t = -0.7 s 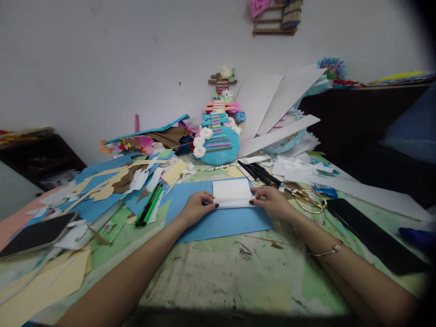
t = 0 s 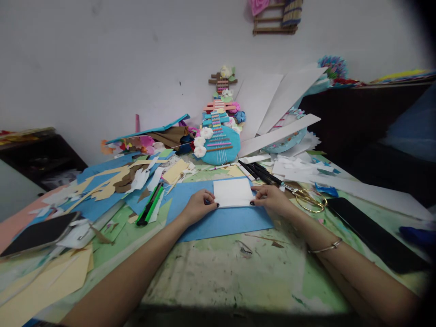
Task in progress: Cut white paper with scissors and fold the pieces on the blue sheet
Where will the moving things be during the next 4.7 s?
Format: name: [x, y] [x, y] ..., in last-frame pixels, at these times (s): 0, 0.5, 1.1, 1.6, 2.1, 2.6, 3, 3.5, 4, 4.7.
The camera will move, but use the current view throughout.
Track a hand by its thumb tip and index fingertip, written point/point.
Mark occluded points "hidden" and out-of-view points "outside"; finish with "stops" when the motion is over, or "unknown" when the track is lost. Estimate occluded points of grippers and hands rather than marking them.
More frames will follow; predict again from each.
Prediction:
left hand: [217, 204]/[214, 207] [217, 204]/[213, 207] [216, 204]/[223, 204] [223, 212]/[224, 212] [233, 218]/[231, 208] [232, 218]/[227, 214] [231, 218]/[234, 205] [228, 218]/[226, 211] [224, 218]/[220, 219] [223, 192]/[227, 179]
right hand: [253, 203]/[255, 204] [253, 203]/[255, 204] [253, 204]/[254, 198] [254, 203]/[246, 207] [249, 207]/[243, 206] [242, 211]/[240, 208] [243, 212]/[237, 206] [249, 212]/[248, 211] [254, 208]/[253, 211] [245, 196]/[238, 184]

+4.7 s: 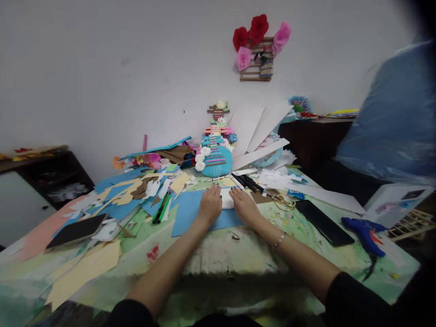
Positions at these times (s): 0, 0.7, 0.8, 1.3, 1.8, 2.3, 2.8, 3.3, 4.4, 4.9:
gold-handled scissors: [279, 199] [279, 199] [279, 199] [279, 199] [271, 193] [273, 194] [277, 189] [275, 190] [264, 186] [235, 193]
white tissue paper sheet: [227, 198] [227, 198] [227, 198] [227, 198] [227, 198] [227, 198] [228, 197] [228, 197] [210, 197] [213, 195]
left hand: [219, 195]/[221, 186] [219, 192]/[216, 183] [217, 193]/[215, 183] [208, 194]/[206, 187] [210, 191]/[209, 189] [219, 190]/[221, 190] [219, 188]/[220, 190] [222, 190]/[223, 188] [201, 200]/[203, 197] [213, 198]/[211, 196]
right hand: [236, 198]/[230, 189] [234, 190]/[235, 181] [237, 190]/[237, 181] [244, 190]/[243, 180] [274, 193]/[275, 191] [278, 199]/[278, 199] [279, 193]/[280, 193] [277, 194]/[278, 195] [261, 185]/[264, 192] [235, 188]/[234, 199]

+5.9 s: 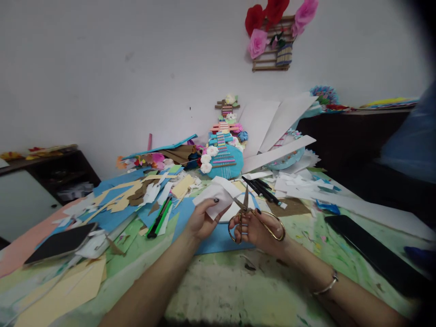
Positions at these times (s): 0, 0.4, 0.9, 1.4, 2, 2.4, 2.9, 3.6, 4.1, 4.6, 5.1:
gold-handled scissors: [247, 214] [249, 217] [246, 217] [242, 220] [243, 220] [244, 220] [246, 219] [244, 221] stops
white tissue paper sheet: [217, 197] [214, 189] [217, 197] [214, 196] [215, 195] [214, 193] [216, 196] [214, 195] stops
left hand: [217, 201]/[215, 196] [219, 213]/[219, 190] [221, 206]/[224, 196] [228, 205]/[228, 200] [226, 205]/[226, 199] [228, 207]/[226, 192] [228, 208]/[222, 189] [227, 208]/[220, 186] [217, 198]/[212, 185] [222, 201]/[214, 184] [224, 203]/[217, 186]
right hand: [253, 209]/[238, 223] [260, 213]/[240, 223] [254, 217]/[236, 220] [250, 224]/[232, 219] [254, 225]/[231, 221] [254, 222]/[233, 220] [258, 219]/[238, 227] [260, 223]/[241, 234] [251, 227]/[236, 232] [256, 225]/[233, 231] [260, 225]/[236, 232]

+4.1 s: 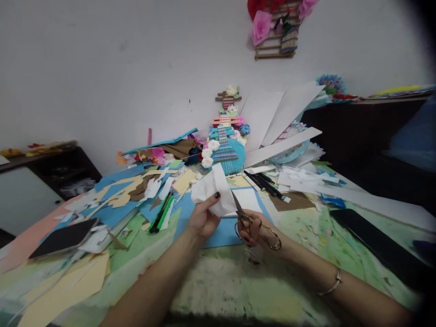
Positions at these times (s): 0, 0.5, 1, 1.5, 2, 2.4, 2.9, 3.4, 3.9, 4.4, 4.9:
gold-handled scissors: [245, 218] [245, 217] [248, 218] [251, 219] [250, 219] [251, 218] [253, 217] [253, 218] [254, 221] [245, 235] [248, 233]
white tissue paper sheet: [215, 190] [213, 186] [215, 187] [220, 190] [220, 190] [220, 190] [225, 194] [224, 194] [231, 203] [215, 232] [219, 232]
left hand: [219, 193]/[215, 179] [225, 196]/[216, 179] [227, 197]/[219, 180] [234, 203]/[228, 187] [233, 202]/[226, 184] [234, 203]/[227, 186] [241, 211]/[238, 192] [242, 212]/[240, 193] [188, 180]/[199, 169] [213, 217]/[220, 211] [215, 219]/[218, 217]
right hand: [256, 222]/[240, 227] [262, 220]/[236, 226] [266, 220]/[240, 227] [267, 218]/[236, 222] [265, 226]/[241, 227] [266, 219]/[241, 228] [269, 216]/[242, 228] [265, 224]/[240, 227] [264, 231]/[251, 233] [250, 245]/[248, 243] [251, 240]/[244, 244]

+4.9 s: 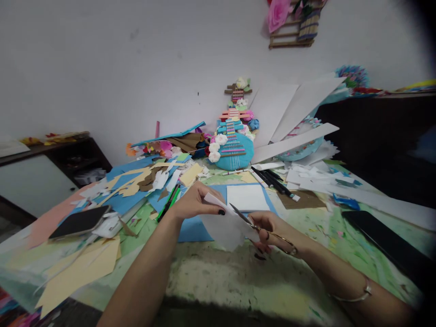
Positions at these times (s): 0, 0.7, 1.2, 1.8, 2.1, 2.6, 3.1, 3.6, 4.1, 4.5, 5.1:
gold-handled scissors: [258, 229] [258, 228] [256, 228] [253, 227] [253, 227] [254, 230] [259, 218] [290, 191] [296, 195] [293, 191] [281, 193]
white tissue paper sheet: [227, 225] [229, 227] [228, 231] [227, 234] [228, 237] [228, 239] [231, 236] [202, 205] [197, 200] stops
white tissue paper sheet: [247, 197] [247, 197] [247, 197] [247, 197] [247, 197] [247, 197] [247, 197] [247, 197] [247, 197] [252, 198] [239, 169]
narrow white tissue strip: hidden hidden hidden hidden hidden hidden [263, 245] [285, 206] [294, 205] stops
left hand: [224, 213]/[226, 211] [227, 213]/[227, 213] [235, 221]/[237, 219] [237, 224]/[238, 222] [241, 229]/[243, 226] [240, 230]/[243, 227] [237, 222]/[235, 219] [204, 197]/[208, 190] [227, 187]/[227, 183] [245, 212]/[246, 206] [232, 164]/[226, 164]
right hand: [262, 235]/[252, 239] [260, 235]/[257, 237] [259, 228]/[254, 237] [257, 228]/[252, 237] [259, 229]/[252, 235] [255, 235]/[254, 237] [248, 233]/[258, 222] [283, 198]/[292, 198] [299, 199]/[302, 199] [295, 193]/[299, 194] [284, 195]/[278, 208]

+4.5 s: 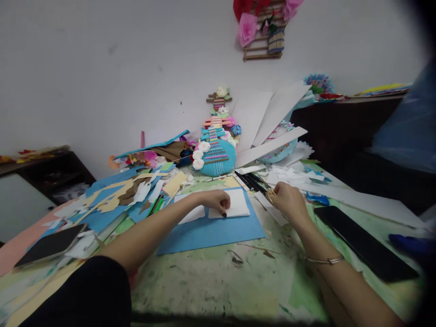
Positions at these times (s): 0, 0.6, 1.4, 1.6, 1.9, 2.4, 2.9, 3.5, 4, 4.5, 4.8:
gold-handled scissors: [270, 193] [249, 197] [232, 213] [234, 210] [235, 211] [233, 213] [234, 214] [233, 217] stops
white tissue paper sheet: [232, 203] [214, 177] [211, 200] [211, 197] [211, 201] [210, 201] [212, 199] [204, 208] stops
left hand: [225, 217]/[227, 211] [206, 172]/[202, 172] [207, 193]/[202, 191] [207, 194]/[202, 190] [209, 195]/[204, 190] [209, 195]/[203, 190] [203, 195]/[198, 185] [196, 204]/[195, 199] [198, 211]/[211, 189] [198, 191]/[202, 192] [201, 199]/[200, 195]
right hand: [271, 194]/[275, 195] [248, 199]/[248, 211] [229, 217]/[233, 222] [231, 214]/[236, 221] [232, 215]/[237, 225] [231, 216]/[236, 226] [235, 220]/[239, 225] [239, 222]/[234, 232] stops

